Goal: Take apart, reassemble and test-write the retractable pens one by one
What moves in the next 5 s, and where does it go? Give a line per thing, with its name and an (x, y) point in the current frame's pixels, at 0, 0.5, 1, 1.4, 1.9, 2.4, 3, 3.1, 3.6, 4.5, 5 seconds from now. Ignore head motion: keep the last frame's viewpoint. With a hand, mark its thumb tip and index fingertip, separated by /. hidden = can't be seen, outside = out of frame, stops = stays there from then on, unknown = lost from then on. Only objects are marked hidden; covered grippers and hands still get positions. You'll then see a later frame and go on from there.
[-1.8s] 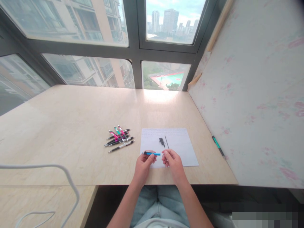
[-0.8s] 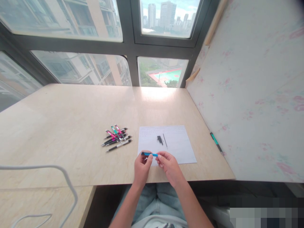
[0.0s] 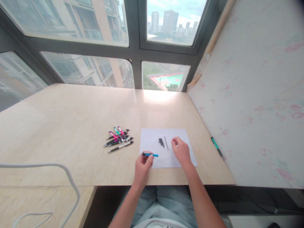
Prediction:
blue pen barrel: (151, 155) (151, 155) (155, 155) (155, 154) (172, 143) (172, 143) (172, 142) (172, 142) (172, 142) (169, 141) (153, 154)
left hand: (152, 156)/(153, 155) (153, 156)/(154, 155) (157, 157)/(156, 159) (156, 157)/(156, 158) (157, 157)/(158, 158) (158, 158)/(159, 158) (159, 160)/(161, 162) (159, 160)/(160, 161) (155, 157)/(157, 157) (156, 157)/(158, 157) (153, 155)/(155, 155)
right hand: (173, 142)/(172, 143) (170, 142)/(169, 145) (159, 156)/(157, 159) (158, 160)/(157, 159) (177, 150)/(175, 150) (172, 152)/(169, 154) (162, 163)/(160, 165) (162, 163)/(159, 166) (165, 147)/(163, 144) (172, 147)/(172, 146) (167, 152)/(163, 150)

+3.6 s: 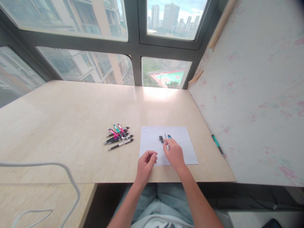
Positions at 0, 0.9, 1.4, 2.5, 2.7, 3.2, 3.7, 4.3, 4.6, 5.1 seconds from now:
blue pen barrel: (170, 137) (170, 139) (153, 153) (150, 152) (150, 151) (153, 152) (152, 152) stops
right hand: (166, 145)/(163, 142) (173, 145)/(172, 145) (167, 151)/(163, 148) (172, 139)/(169, 138) (168, 146)/(166, 146) (163, 154)/(163, 153) (166, 152)/(165, 152) (162, 156)/(161, 155) (161, 156)/(160, 156) (158, 155)/(157, 157)

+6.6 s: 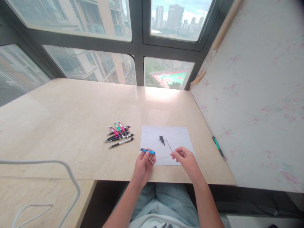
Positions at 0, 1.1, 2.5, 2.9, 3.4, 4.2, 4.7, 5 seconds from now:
thin ink refill: (170, 146) (163, 155) (160, 153) stops
right hand: (174, 152)/(175, 153) (170, 155)/(169, 159) (169, 146)/(166, 150) (164, 141)/(161, 137) (165, 140)/(161, 137) (170, 141)/(166, 138) (174, 148)/(170, 146) (172, 154)/(168, 152)

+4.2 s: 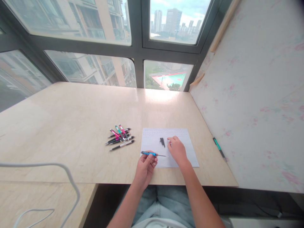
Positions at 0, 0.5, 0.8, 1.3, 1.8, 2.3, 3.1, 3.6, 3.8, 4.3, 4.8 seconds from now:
small silver pen tip cone: hidden hidden hidden hidden hidden hidden hidden hidden (170, 150) (171, 151) (168, 139)
right hand: (171, 143)/(167, 140) (175, 149)/(171, 148) (173, 156)/(169, 154) (173, 153)/(169, 151) (172, 155)/(171, 156) (166, 157)/(165, 157) (166, 147)/(163, 144) (164, 144)/(162, 145) (172, 149)/(170, 150) (173, 151)/(171, 152) (169, 141)/(167, 141)

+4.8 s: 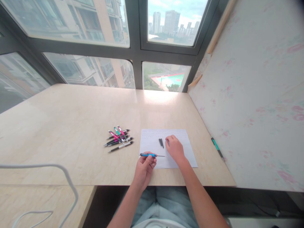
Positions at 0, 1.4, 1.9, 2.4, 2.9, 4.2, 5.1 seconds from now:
black pen front barrel: (162, 144) (173, 154) (171, 158) (160, 157) (161, 157) stops
right hand: (167, 142)/(166, 142) (178, 155)/(176, 155) (176, 159)/(174, 158) (167, 158)/(164, 157) (166, 158)/(164, 157) (167, 160)/(165, 160) (167, 159)/(166, 161)

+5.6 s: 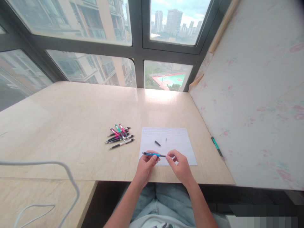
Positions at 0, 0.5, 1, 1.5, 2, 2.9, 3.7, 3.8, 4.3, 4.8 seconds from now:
black rubber pen grip: (158, 143) (158, 143) (158, 143) (158, 143) (159, 143) (172, 156) (161, 155) stops
small silver pen tip cone: (167, 140) (167, 140) (167, 140) (167, 140) (167, 140) (167, 140) (167, 140) (166, 138) (171, 155) (171, 155)
right hand: (168, 156)/(167, 160) (168, 155)/(169, 162) (166, 156)/(165, 160) (170, 153)/(166, 159) (162, 145)/(160, 145) (173, 159)/(170, 157) (168, 141)/(167, 136) (168, 140)/(165, 138) (173, 156)/(171, 155) (173, 157)/(170, 157)

